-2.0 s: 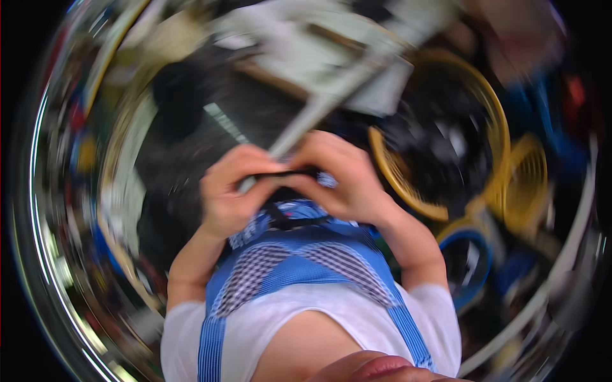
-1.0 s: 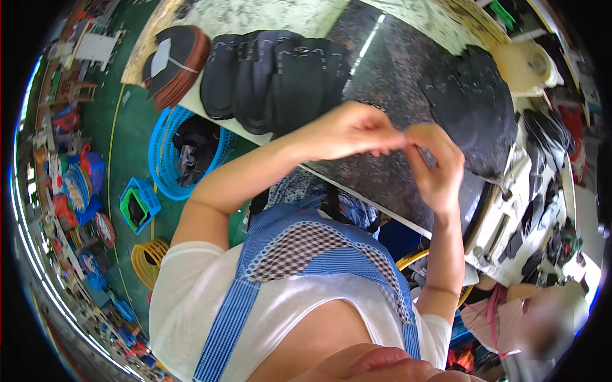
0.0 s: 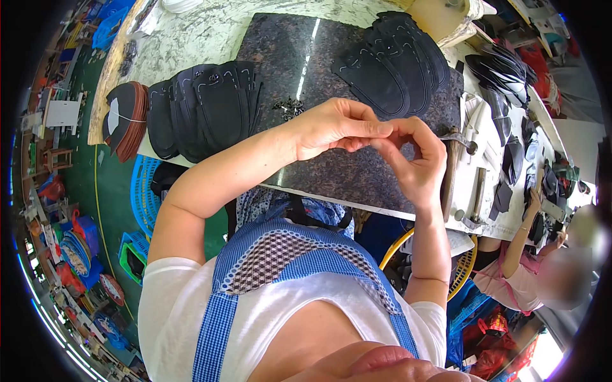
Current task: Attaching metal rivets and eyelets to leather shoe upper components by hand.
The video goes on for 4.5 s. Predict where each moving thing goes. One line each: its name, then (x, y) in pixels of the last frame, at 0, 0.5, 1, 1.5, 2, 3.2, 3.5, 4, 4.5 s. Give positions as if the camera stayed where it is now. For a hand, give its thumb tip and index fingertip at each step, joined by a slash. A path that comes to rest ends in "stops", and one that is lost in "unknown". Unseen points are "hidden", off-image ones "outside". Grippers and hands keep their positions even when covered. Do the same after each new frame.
black leather shoe upper: (373, 82) (384, 80) (399, 122) (403, 131) (380, 164) (233, 119) (223, 106) stops
small metal rivet ornament: (381, 137) (398, 110) (431, 123) (425, 139) (402, 171) (242, 84) (219, 75) stops
small metal rivet ornament: hidden hidden hidden hidden hidden (304, 101) (342, 116) (384, 153) (414, 135)
left hand: (384, 123)/(380, 134) (367, 74)/(362, 55) (400, 115)/(407, 93) (400, 136)/(407, 117) (386, 172)/(396, 158) (259, 89)/(253, 67) (336, 120)/(344, 118) (380, 152)/(375, 154) (388, 110)/(374, 88)
right hand: (381, 136)/(386, 128) (399, 112)/(397, 102) (417, 121)/(440, 101) (412, 138)/(440, 125) (397, 173)/(404, 162) (316, 101)/(318, 96) (343, 131)/(346, 111) (378, 164)/(384, 144) (408, 144)/(410, 133)

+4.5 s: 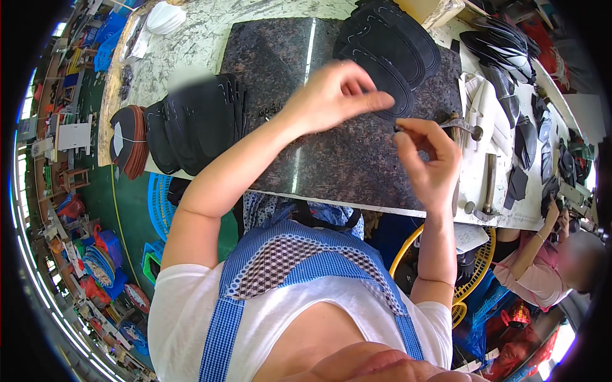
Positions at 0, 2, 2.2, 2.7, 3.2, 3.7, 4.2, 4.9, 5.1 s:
black leather shoe upper: (381, 81) (374, 167) (363, 195) (276, 179) (217, 119) stops
black leather shoe upper: hidden (371, 85) (371, 85) (371, 85) (371, 85) (371, 85) (371, 85) (363, 95) (377, 104)
small metal rivet ornament: (397, 128) (385, 163) (363, 187) (273, 159) (212, 86) stops
small metal rivet ornament: hidden hidden hidden hidden (295, 113) (350, 154) (394, 141) (399, 120) (388, 105)
left hand: (375, 103)/(357, 81) (372, 163)/(381, 151) (355, 184)/(364, 176) (256, 153)/(254, 138) (267, 118)/(278, 122) (345, 156)/(342, 163) (393, 129)/(378, 125) (341, 69)/(337, 57) (366, 88)/(367, 75)
right hand: (398, 137)/(398, 125) (388, 167)/(396, 158) (369, 187)/(372, 179) (293, 151)/(294, 133) (294, 116)/(292, 111) (341, 168)/(346, 146) (394, 153)/(397, 141) (407, 123)/(406, 115) (394, 118)/(399, 107)

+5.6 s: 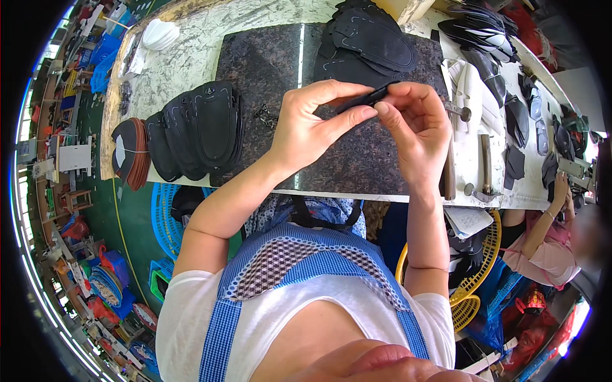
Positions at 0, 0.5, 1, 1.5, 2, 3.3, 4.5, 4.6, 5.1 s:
black leather shoe upper: (363, 99) (363, 145) (312, 158) (202, 123) (201, 132) stops
black leather shoe upper: hidden hidden hidden hidden (412, 92) (369, 96) (394, 132) (388, 132) (375, 147)
stack of black leather uppers: (375, 40) (375, 40) (375, 40) (380, 43) (403, 83) (382, 87) stops
small metal rivet ornament: (375, 105) (370, 130) (325, 143) (254, 119) (195, 103) stops
small metal rivet ornament: hidden hidden hidden hidden hidden (304, 135) (411, 127) (404, 124) (395, 140)
left hand: (369, 113)/(370, 90) (358, 129)/(365, 119) (305, 146)/(311, 132) (210, 99)/(200, 81) (354, 135)/(352, 103) (305, 139)/(308, 132) (392, 123)/(393, 100) (391, 130)/(396, 105) (380, 143)/(393, 121)
right hand: (379, 105)/(392, 87) (377, 135)/(381, 125) (321, 148)/(325, 132) (380, 36)/(393, 27) (418, 80)/(427, 70) (322, 133)/(321, 128) (411, 134)/(419, 116) (406, 132)/(419, 112) (403, 143)/(415, 116)

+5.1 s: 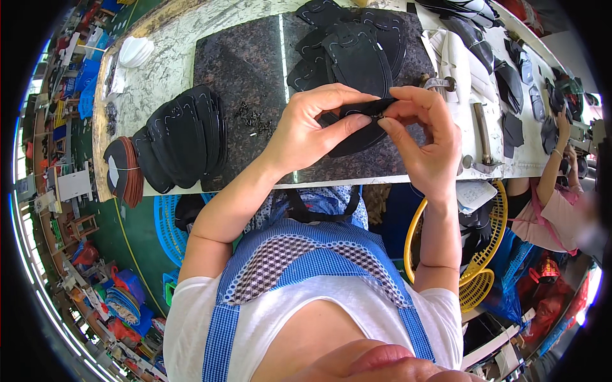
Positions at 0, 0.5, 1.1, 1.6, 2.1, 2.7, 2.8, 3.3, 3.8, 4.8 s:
black leather shoe upper: (358, 128) (348, 156) (318, 184) (191, 128) stops
black leather shoe upper: (356, 59) (356, 59) (356, 59) (356, 59) (356, 59) (356, 59) (356, 59) (362, 69) (365, 89) (361, 119)
small metal rivet ornament: (377, 117) (361, 146) (313, 172) (233, 121) (189, 94) stops
small metal rivet ornament: hidden hidden hidden (279, 127) (306, 113) (343, 155) (351, 154) (400, 109) (376, 72) (379, 110)
left hand: (363, 123)/(373, 98) (354, 153)/(360, 137) (319, 177)/(322, 166) (189, 101)/(175, 88) (289, 124)/(294, 117) (332, 155)/(333, 157) (339, 154)/(342, 155) (344, 56)/(329, 35) (363, 83)/(366, 58) (365, 119)/(366, 95)
right hand: (388, 120)/(396, 89) (369, 154)/(373, 138) (331, 177)/(333, 166) (286, 124)/(281, 120) (305, 127)/(298, 112) (345, 160)/(348, 146) (352, 158)/(358, 149) (400, 112)/(398, 100) (383, 79)/(391, 61) (384, 106)/(394, 87)

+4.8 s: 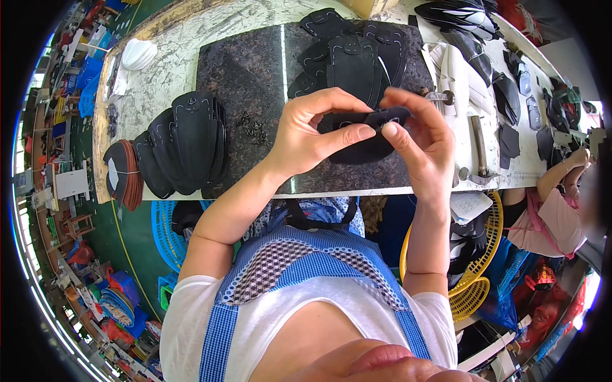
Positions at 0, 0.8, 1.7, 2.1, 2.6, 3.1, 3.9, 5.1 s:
black leather shoe upper: (361, 136) (368, 153) (337, 173) (290, 178) (198, 136) (192, 135) stops
black leather shoe upper: (353, 71) (353, 71) (353, 71) (353, 71) (353, 71) (353, 71) (353, 71) (347, 110)
small metal rivet ornament: (379, 125) (379, 139) hidden hidden (192, 103) stops
small metal rivet ornament: hidden hidden hidden hidden (242, 115) (260, 119) (360, 135) (374, 102)
left hand: (365, 134)/(366, 111) (367, 145)/(372, 129) (341, 166)/(339, 153) (275, 184)/(268, 173) (187, 122)/(177, 112) (275, 128)/(277, 119) (364, 130)/(363, 139) (364, 111)/(366, 90)
right hand: (383, 122)/(394, 103) (383, 142)/(389, 133) (353, 161)/(353, 150) (299, 174)/(297, 160) (258, 110)/(255, 106) (283, 115)/(284, 111) (366, 144)/(369, 133) (379, 104)/(390, 81)

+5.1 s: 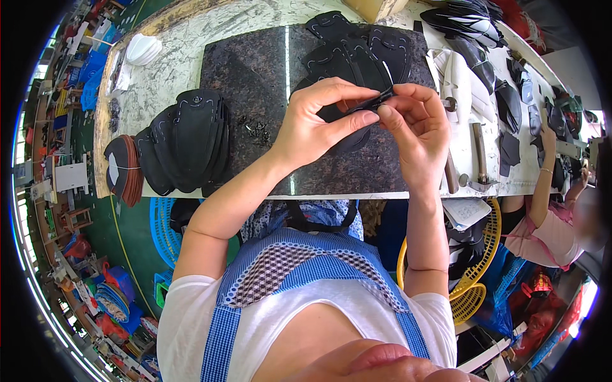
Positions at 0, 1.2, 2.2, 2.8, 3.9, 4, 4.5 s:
black leather shoe upper: (352, 115) (191, 149) stops
black leather shoe upper: hidden hidden hidden (326, 103) (326, 103) (332, 115) (347, 112)
small metal rivet ornament: (380, 108) hidden hidden (198, 117) stops
small metal rivet ornament: hidden hidden (260, 123) (299, 102) (371, 124) (399, 119) (409, 116)
left hand: (369, 116)/(371, 94) (201, 114)/(195, 94) (236, 134)/(219, 110) (291, 110)/(302, 106) (331, 98)/(319, 81) (317, 97)/(303, 66) (346, 105)/(342, 83)
right hand: (383, 110)/(395, 87) (280, 103)/(276, 94) (270, 120)/(265, 116) (302, 106)/(297, 92) (377, 133)/(378, 123) (404, 123)/(403, 116) (415, 123)/(409, 110)

